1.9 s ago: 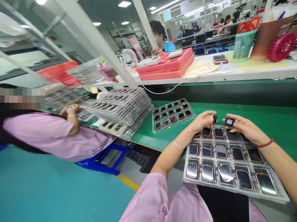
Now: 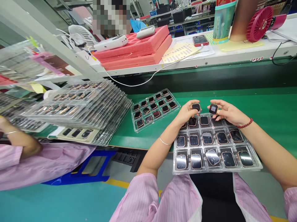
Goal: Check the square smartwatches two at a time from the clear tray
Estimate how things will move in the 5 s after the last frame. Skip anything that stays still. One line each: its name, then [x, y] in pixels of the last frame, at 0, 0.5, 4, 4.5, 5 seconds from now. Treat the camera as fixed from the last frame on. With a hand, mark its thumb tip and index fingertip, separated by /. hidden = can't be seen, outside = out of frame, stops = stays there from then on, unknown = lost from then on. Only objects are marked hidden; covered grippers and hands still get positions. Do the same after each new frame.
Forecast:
square rose-gold smartwatch: [196, 107] [197, 108] [217, 119] stops
square rose-gold smartwatch: [213, 109] [215, 108] [230, 117] stops
right hand: [214, 111]/[210, 102] [215, 111]/[210, 101] [229, 110]/[227, 105] [228, 110]/[226, 106] [215, 128]/[212, 127]

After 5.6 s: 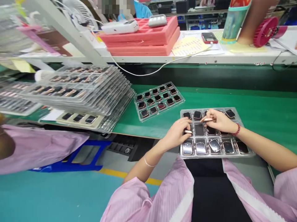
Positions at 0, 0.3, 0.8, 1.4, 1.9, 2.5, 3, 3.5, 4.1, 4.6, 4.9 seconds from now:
square rose-gold smartwatch: [188, 131] [189, 120] [186, 102] [195, 96] [202, 99] [200, 96] [203, 103] [202, 104] stops
square rose-gold smartwatch: [208, 120] [206, 117] [206, 113] [211, 102] [213, 100] [214, 100] [213, 102] [213, 103] [214, 104] stops
left hand: [191, 133]/[191, 131] [194, 121]/[190, 119] [185, 99]/[189, 97] [195, 93]/[200, 91] [197, 95]/[203, 93] [194, 95]/[199, 92] [204, 100]/[204, 97] [202, 108]/[205, 100] [205, 106]/[205, 100] [204, 106]/[205, 103] [204, 106]/[204, 103]
right hand: [205, 124]/[208, 121] [205, 119]/[203, 119] [204, 116]/[202, 114] [206, 103]/[207, 104] [214, 101]/[210, 96] [214, 101]/[210, 97] [214, 103]/[209, 99] [211, 106]/[208, 99] [210, 107]/[208, 102] [209, 107]/[207, 104] [210, 107]/[207, 104]

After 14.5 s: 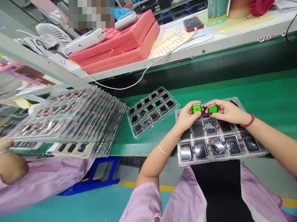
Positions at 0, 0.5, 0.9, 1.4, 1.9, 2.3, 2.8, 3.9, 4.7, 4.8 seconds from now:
square rose-gold smartwatch: [197, 109] [197, 109] [196, 110] [197, 108] [193, 103] [199, 108] [199, 110] [199, 110] [198, 109] [196, 108]
square rose-gold smartwatch: [213, 109] [212, 110] [212, 110] [211, 107] [219, 98] [214, 105] [215, 109] stops
left hand: [202, 112]/[201, 104] [201, 114]/[201, 104] [201, 112]/[201, 105] [203, 115]/[200, 100] [187, 97]/[202, 105] [203, 115]/[202, 100] [203, 114]/[204, 104] [202, 115]/[203, 106] [199, 117]/[200, 103] [198, 117]/[199, 103]
right hand: [212, 116]/[205, 109] [212, 115]/[203, 108] [213, 114]/[202, 108] [211, 116]/[204, 101] [222, 89]/[210, 104] [212, 114]/[208, 102] [211, 115]/[207, 108] stops

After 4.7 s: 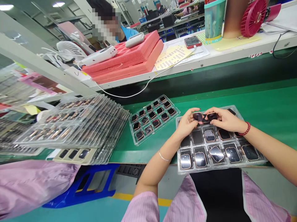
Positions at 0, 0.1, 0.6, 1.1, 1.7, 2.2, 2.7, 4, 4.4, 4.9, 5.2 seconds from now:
square rose-gold smartwatch: [198, 117] [196, 116] [225, 202] [202, 115] [199, 113] [194, 114] [185, 115] [196, 111] stops
square rose-gold smartwatch: [212, 117] [212, 116] [212, 113] hidden [211, 110] [223, 110] [246, 108] [212, 110] stops
left hand: [198, 123]/[200, 111] [198, 124]/[198, 111] [222, 219]/[241, 199] [206, 120]/[205, 110] [202, 119]/[203, 110] unknown
right hand: [210, 123]/[204, 116] [210, 122]/[204, 115] [213, 108]/[206, 106] unknown

